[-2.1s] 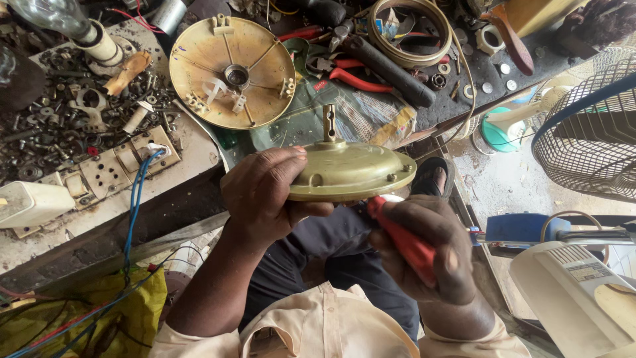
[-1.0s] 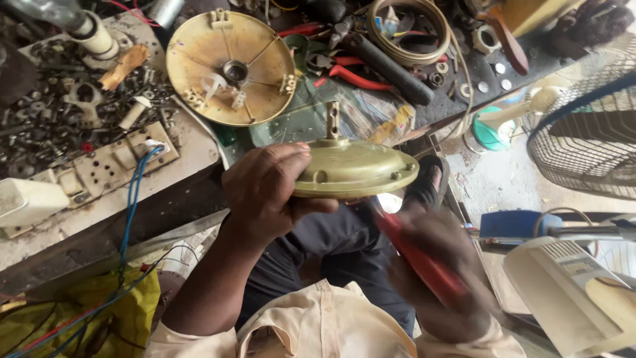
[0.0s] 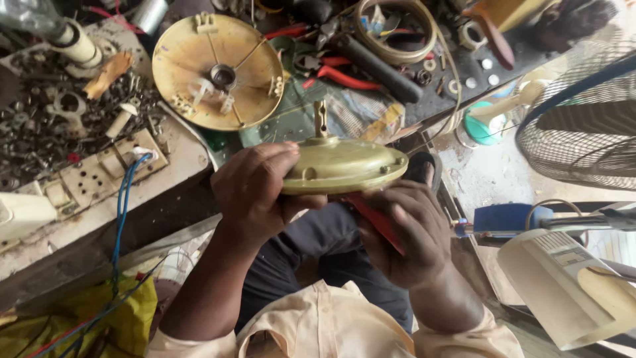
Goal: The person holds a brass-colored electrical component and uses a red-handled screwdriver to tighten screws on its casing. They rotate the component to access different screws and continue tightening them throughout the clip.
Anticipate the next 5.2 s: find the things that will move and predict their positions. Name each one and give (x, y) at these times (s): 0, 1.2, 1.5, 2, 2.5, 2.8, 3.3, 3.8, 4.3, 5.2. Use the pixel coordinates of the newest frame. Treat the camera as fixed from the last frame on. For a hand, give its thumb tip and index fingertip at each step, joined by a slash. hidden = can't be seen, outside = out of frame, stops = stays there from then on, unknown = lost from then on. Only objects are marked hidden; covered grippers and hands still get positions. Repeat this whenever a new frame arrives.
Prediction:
brass-colored fan motor housing: (335, 166) (329, 166) (337, 167) (336, 167) (332, 166) (336, 170) (341, 151) (327, 150) (331, 158) (325, 163)
red-handled screwdriver: (376, 219) (390, 229) (417, 252) (419, 244) (479, 324) (420, 226) (418, 190) (390, 175) (394, 186) (385, 187)
left hand: (331, 203)/(295, 152) (323, 201)/(288, 153) (332, 203)/(296, 153) (330, 203)/(294, 151) (324, 201)/(289, 149) (327, 198)/(294, 149) (304, 163)/(284, 139) (310, 170)/(286, 137) (322, 174)/(288, 138) (311, 164)/(275, 143)
right hand: (377, 241)/(395, 221) (390, 237)/(395, 218) (391, 239)/(413, 232) (396, 237)/(422, 225) (469, 284)/(509, 296) (389, 207)/(423, 190) (371, 191)/(438, 154) (349, 184)/(406, 134) (350, 185)/(411, 142) (352, 186)/(404, 148)

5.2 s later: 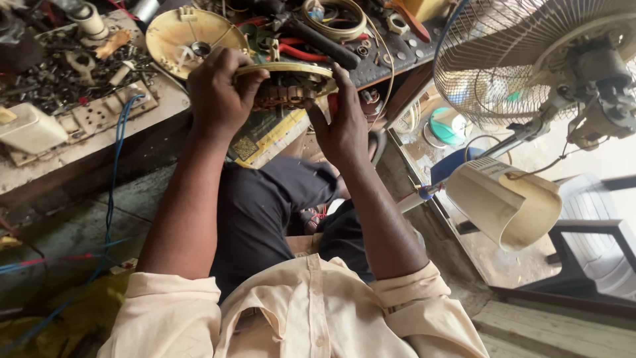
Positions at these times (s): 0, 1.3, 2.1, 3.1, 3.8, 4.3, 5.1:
left hand: (268, 69)/(245, 67) (272, 91)/(240, 62) (258, 71)/(250, 63) (256, 72)/(247, 65) (252, 71)/(246, 65) (255, 69)/(246, 63) (259, 75)/(245, 65)
right hand: (309, 106)/(339, 65) (297, 94)/(346, 60) (304, 85)/(352, 59) (306, 84)/(353, 60) (305, 86)/(352, 61) (303, 88)/(349, 64) (302, 106)/(340, 63)

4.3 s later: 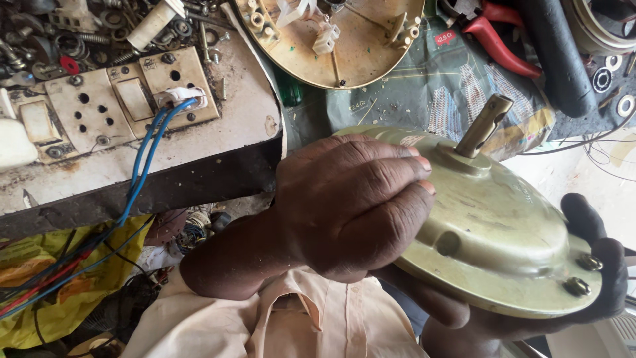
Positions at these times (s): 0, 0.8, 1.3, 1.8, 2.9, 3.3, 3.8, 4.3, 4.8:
brass-colored fan motor housing: (469, 221) (461, 220) (457, 217) (461, 220) (401, 247) (471, 270) (436, 210) (553, 217) (550, 273)
red-handled screwdriver: hidden hidden hidden hidden (461, 270) (531, 314) (507, 293) (489, 276) (421, 325)
left hand: (433, 226)/(422, 187) (433, 241)/(414, 183) (420, 315)/(396, 183) (429, 320)/(412, 185) (383, 296)/(348, 236) outside/(431, 234) (437, 281)/(436, 164) (518, 218)/(473, 163) (580, 297)/(485, 207)
right hand: (487, 265)/(595, 233) (452, 263)/(591, 250) (496, 262)/(598, 229) (473, 285)/(590, 238) (436, 260)/(512, 232) (495, 279)/(591, 261) (449, 234)/(504, 199) (456, 264)/(535, 240) (399, 321)/(434, 296)

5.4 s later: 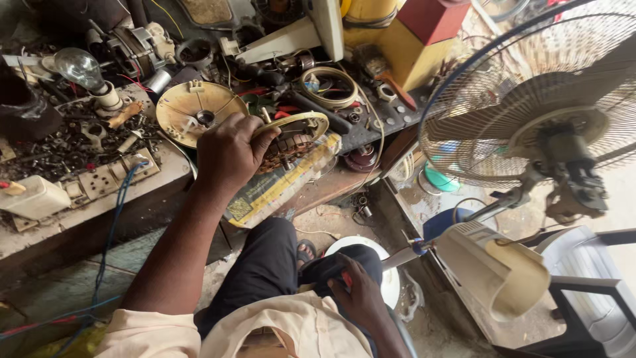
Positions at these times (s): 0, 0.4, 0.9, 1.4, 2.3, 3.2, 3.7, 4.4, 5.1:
brass-colored fan motor housing: (285, 137) (290, 136) (280, 136) (281, 128) (264, 128) (250, 139) (255, 146) (272, 136) (266, 136)
red-handled screwdriver: (347, 278) (336, 281) (335, 301) (330, 270) (320, 210) (309, 171) (355, 168) (410, 190) (392, 203)
left hand: (279, 128)/(256, 129) (284, 134)/(259, 132) (272, 126)/(254, 120) (273, 118)/(254, 118) (264, 130)/(280, 112) (272, 113)/(282, 122) (275, 126)/(286, 106) (285, 139)/(301, 126) (274, 171)/(280, 133)
right hand: (331, 282)/(340, 255) (320, 285)/(332, 257) (318, 306)/(329, 273) (308, 306)/(319, 275) (299, 222)/(318, 182) (287, 187)/(307, 135) (354, 176)/(347, 158) (410, 194)/(472, 171) (402, 204)/(448, 181)

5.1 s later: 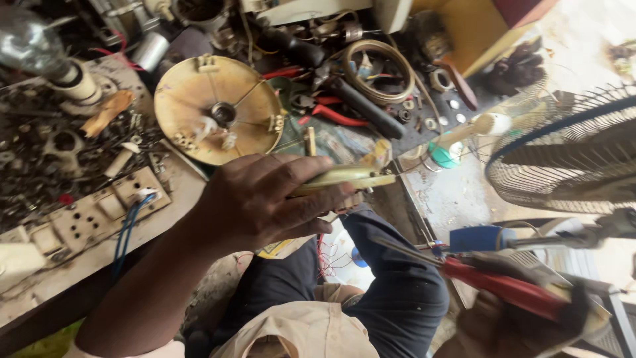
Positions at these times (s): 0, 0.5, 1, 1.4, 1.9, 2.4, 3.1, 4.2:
red-handled screwdriver: (472, 275) (469, 281) (430, 243) (428, 252) (423, 259) (394, 242) (390, 248) (406, 248)
left hand: (331, 234)/(351, 191) (326, 220)/(349, 196) (322, 210)/(344, 187) (323, 214)/(344, 186) (321, 213)/(338, 179) (323, 217)/(344, 186) (326, 230)/(341, 188) (323, 236)/(335, 184)
right hand: (490, 285)/(561, 272) (505, 284)/(495, 233) (536, 259)/(441, 238) (451, 262)/(438, 226) (434, 271)/(441, 230) (417, 268)/(418, 233) (410, 279)/(419, 245) (406, 259)/(414, 223)

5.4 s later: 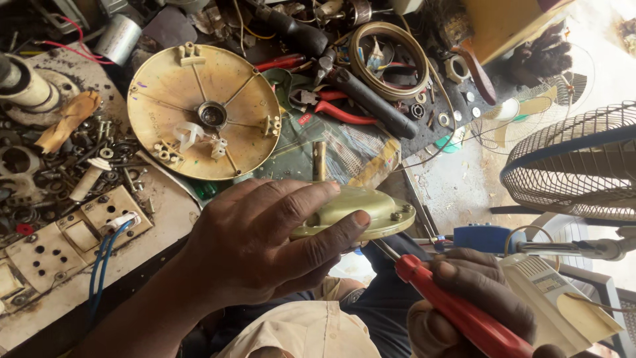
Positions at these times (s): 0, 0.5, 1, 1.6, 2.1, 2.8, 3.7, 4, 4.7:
red-handled screwdriver: (437, 292) (437, 296) (422, 292) (417, 274) (431, 310) (433, 295) (417, 288) (438, 299) (431, 285)
left hand: (345, 274)/(365, 222) (345, 275)/(364, 225) (344, 294)/(359, 219) (338, 277)/(352, 219) (336, 261)/(350, 218) (342, 270)/(355, 220) (348, 280)/(362, 214) (345, 287)/(357, 215) (347, 286)/(357, 211)
right hand: (483, 304)/(446, 263) (474, 328)/(463, 277) (422, 304)/(440, 260) (450, 288)/(424, 252) (423, 330)/(458, 295) (430, 305)/(431, 271) (457, 338)/(448, 286) (441, 326)/(473, 285) (417, 296)/(444, 270)

